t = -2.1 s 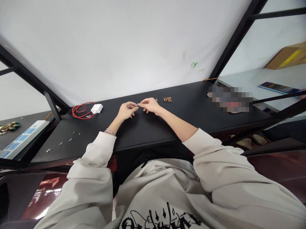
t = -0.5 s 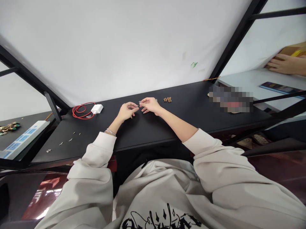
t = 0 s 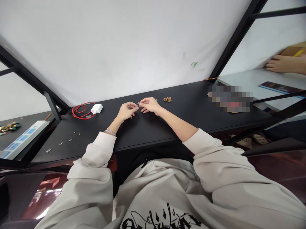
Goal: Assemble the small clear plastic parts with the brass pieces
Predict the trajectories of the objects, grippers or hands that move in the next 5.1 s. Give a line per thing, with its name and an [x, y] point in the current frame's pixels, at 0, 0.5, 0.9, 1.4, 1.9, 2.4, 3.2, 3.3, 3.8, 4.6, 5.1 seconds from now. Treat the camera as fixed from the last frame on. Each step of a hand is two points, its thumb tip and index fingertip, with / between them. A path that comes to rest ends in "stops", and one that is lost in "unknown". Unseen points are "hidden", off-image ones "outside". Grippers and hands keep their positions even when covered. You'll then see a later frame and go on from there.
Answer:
right hand: [137, 104]/[140, 104] [137, 103]/[140, 102] [137, 105]/[140, 104] [137, 105]/[140, 104] [137, 106]/[139, 105] [137, 108]/[139, 105] [136, 109]/[138, 106] [136, 109]/[138, 106] [137, 109]/[138, 106] [139, 112]/[137, 106] [138, 112]/[137, 106]

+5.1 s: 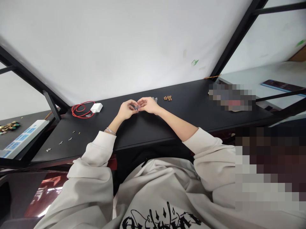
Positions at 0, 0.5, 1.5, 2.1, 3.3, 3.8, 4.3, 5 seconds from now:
small clear plastic bead: [136, 108] [136, 108] [136, 108] [139, 106] hidden [139, 107] [145, 107] hidden
strand of clear plastic beads: [155, 99] [155, 99] [155, 99] [155, 99] [155, 99] [150, 102] stops
left hand: [140, 112]/[137, 106] [141, 113]/[137, 107] [141, 112]/[136, 106] [140, 104]/[137, 106] [137, 106]/[136, 105] [135, 107]/[134, 105] [141, 109]/[142, 106] [128, 102]/[130, 100]
right hand: [138, 111]/[137, 105] [137, 112]/[137, 106] [137, 112]/[137, 105] [135, 101]/[138, 106] [146, 105]/[147, 99] [150, 97]/[150, 96] [152, 96]/[151, 95] [157, 92]/[156, 92]

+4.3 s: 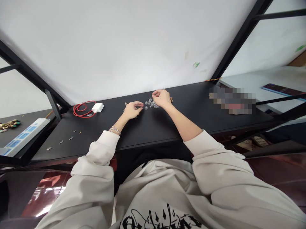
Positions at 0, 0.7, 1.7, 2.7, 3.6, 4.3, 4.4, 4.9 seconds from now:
strand of clear plastic beads: [152, 104] [152, 103] [149, 104] [127, 109] stops
left hand: [142, 109]/[143, 106] [129, 103]/[131, 101] [126, 112]/[127, 109] [125, 105]/[126, 102] [124, 102]/[124, 101] [124, 104]/[124, 101] [124, 104]/[124, 101] [126, 104]/[125, 101]
right hand: [153, 97]/[152, 96] [158, 93]/[157, 94] [149, 99]/[148, 98] [147, 100]/[146, 100] [146, 102]/[145, 102] [146, 103]/[144, 103] stops

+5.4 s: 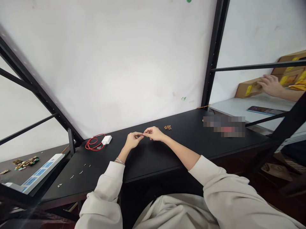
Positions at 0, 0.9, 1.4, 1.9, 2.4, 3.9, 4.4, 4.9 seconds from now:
small brass bead: hidden hidden hidden hidden [165, 125] [144, 135] stops
right hand: [143, 135]/[144, 136] [146, 131]/[148, 132] [147, 130]/[147, 130] [144, 133]/[144, 132] [164, 121]/[163, 118] [142, 138]/[143, 136] [145, 135]/[144, 135] [144, 139]/[146, 137]

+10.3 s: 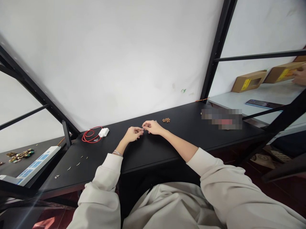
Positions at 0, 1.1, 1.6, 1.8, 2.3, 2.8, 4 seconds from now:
left hand: [143, 132]/[144, 132] [143, 132]/[143, 133] [144, 132]/[143, 134] [144, 132]/[143, 133] [143, 129]/[140, 129] [143, 128]/[140, 128] [133, 128]/[133, 128]
right hand: [144, 127]/[143, 128] [141, 134]/[142, 131] [141, 136]/[142, 131] [142, 137]/[142, 131] [143, 135]/[141, 130] [142, 135]/[142, 130] [153, 120]/[153, 118]

